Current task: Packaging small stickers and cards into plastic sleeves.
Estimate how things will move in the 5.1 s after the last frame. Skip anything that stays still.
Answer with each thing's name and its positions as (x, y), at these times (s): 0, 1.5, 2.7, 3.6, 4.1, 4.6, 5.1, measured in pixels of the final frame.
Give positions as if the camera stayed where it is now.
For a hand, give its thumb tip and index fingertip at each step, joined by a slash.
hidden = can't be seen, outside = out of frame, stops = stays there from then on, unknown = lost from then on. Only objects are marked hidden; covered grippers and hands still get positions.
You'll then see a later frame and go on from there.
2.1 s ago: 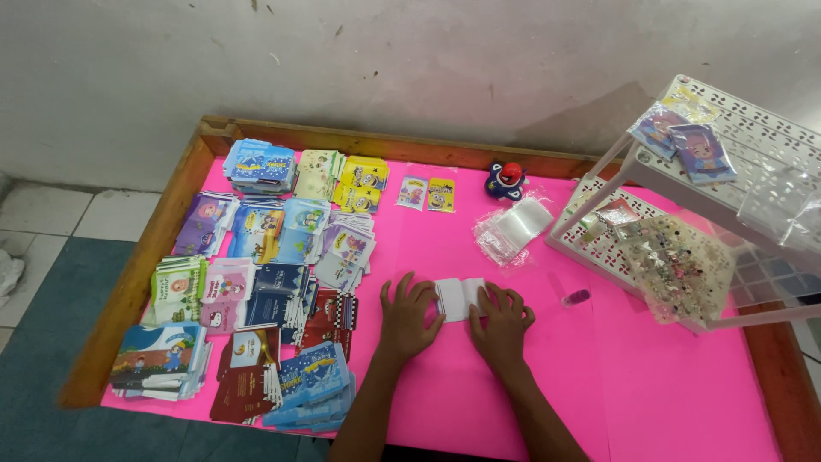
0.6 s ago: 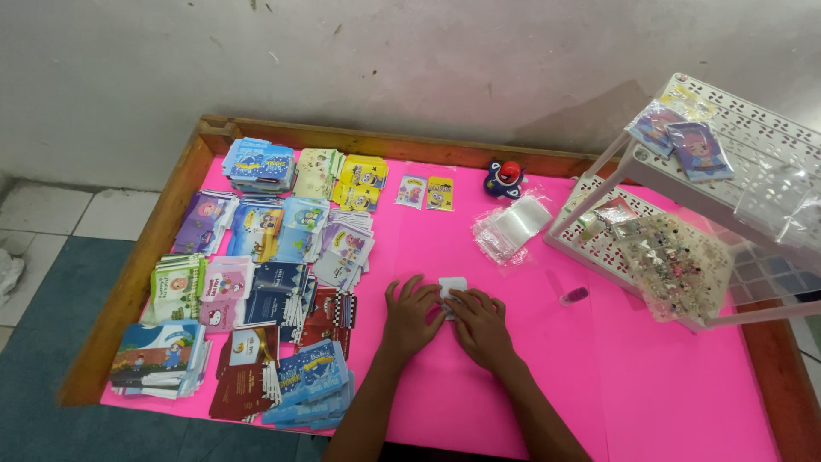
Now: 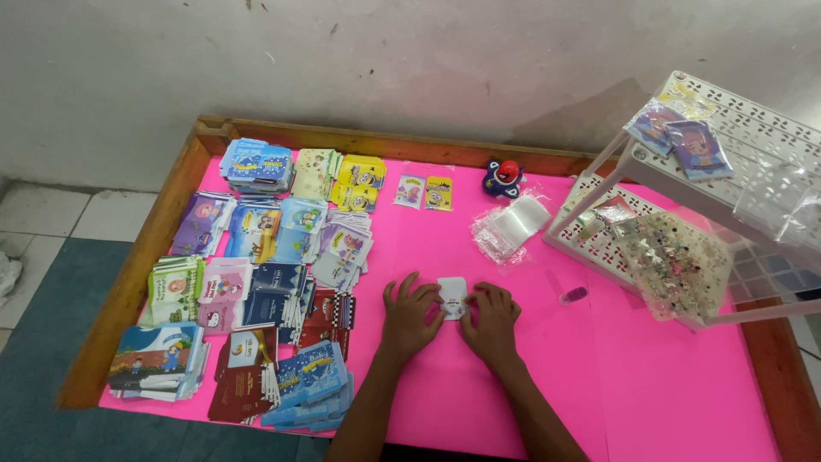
purple glue tape roller: (573, 295) (573, 295) (573, 295) (484, 313) (465, 323) (470, 320) (481, 312)
left hand: (443, 312)/(440, 305) (443, 308)/(436, 291) (436, 304)/(438, 295) (431, 295)/(428, 290) stops
right hand: (468, 314)/(467, 304) (450, 315)/(454, 299) (545, 287)/(573, 277) (472, 315)/(473, 298) (454, 325)/(452, 312) (458, 320)/(458, 307) (469, 310)/(472, 298)

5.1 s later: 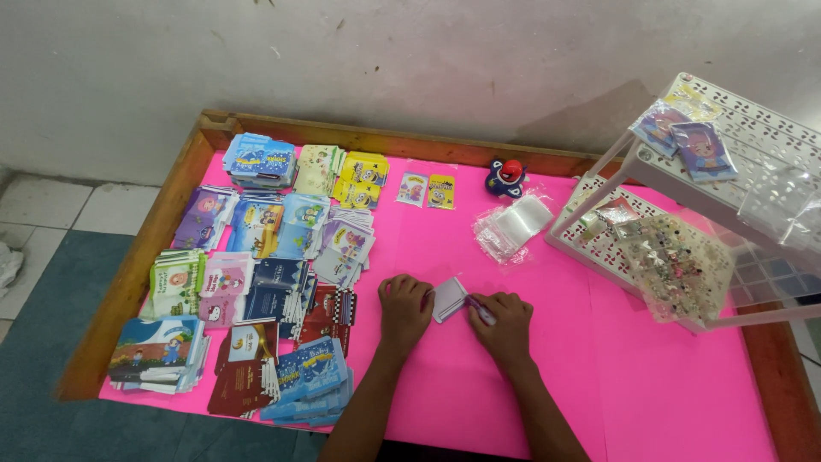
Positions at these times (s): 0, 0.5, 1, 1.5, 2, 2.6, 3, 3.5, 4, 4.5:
purple glue tape roller: (481, 311) (461, 322) (478, 308) (468, 292) (470, 294) (471, 317) (473, 314) (455, 322) (465, 319) (477, 305)
right hand: (469, 308)/(473, 297) (450, 324)/(448, 309) (467, 306)/(470, 294) (456, 291)/(462, 282) (460, 295)/(465, 286) (460, 317)/(464, 307) (462, 315)/(467, 306) (444, 324)/(447, 313) (453, 319)/(458, 310) (468, 304)/(472, 296)

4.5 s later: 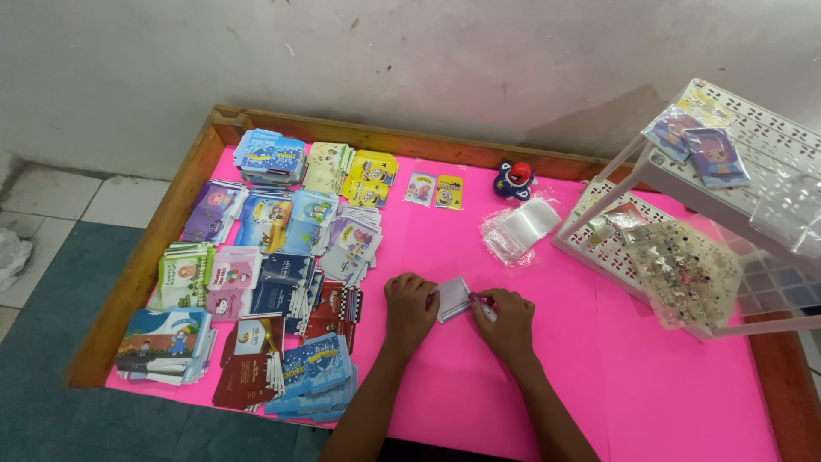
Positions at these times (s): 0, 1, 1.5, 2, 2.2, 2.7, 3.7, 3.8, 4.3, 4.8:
purple glue tape roller: (484, 307) (472, 300) (475, 301) (517, 280) (559, 282) (573, 291) stops
left hand: (435, 292)/(437, 288) (436, 293)/(436, 288) (436, 293)/(436, 288) (441, 300)/(440, 285) (451, 301)/(441, 277) (459, 306)/(449, 279) (452, 311)/(454, 298) stops
right hand: (474, 306)/(478, 298) (463, 301)/(467, 293) (467, 306)/(471, 296) (508, 285)/(511, 270) (546, 287)/(561, 277) (560, 293)/(587, 283) (465, 309)/(461, 292) (466, 310)/(463, 293) (469, 303)/(468, 295) (466, 308)/(464, 290)

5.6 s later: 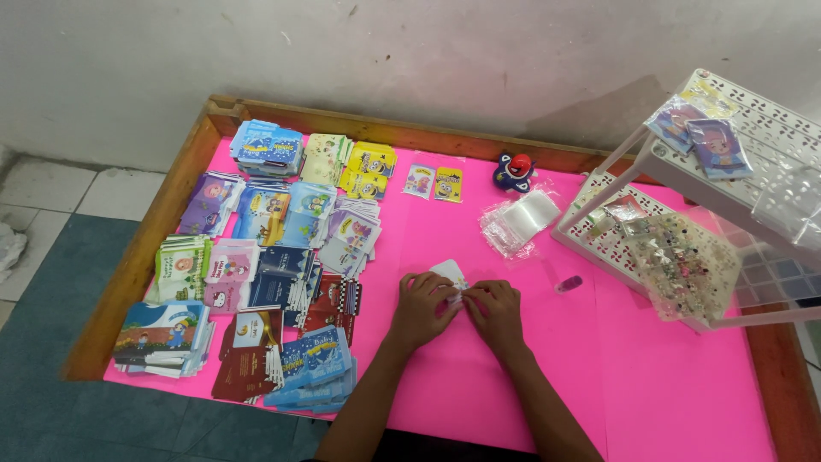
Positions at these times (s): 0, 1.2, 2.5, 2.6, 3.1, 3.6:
right hand: (465, 298)/(464, 295) (471, 295)/(469, 289) (468, 299)/(469, 294) (466, 301)/(467, 291) (461, 289)/(456, 267) (464, 287)/(461, 264)

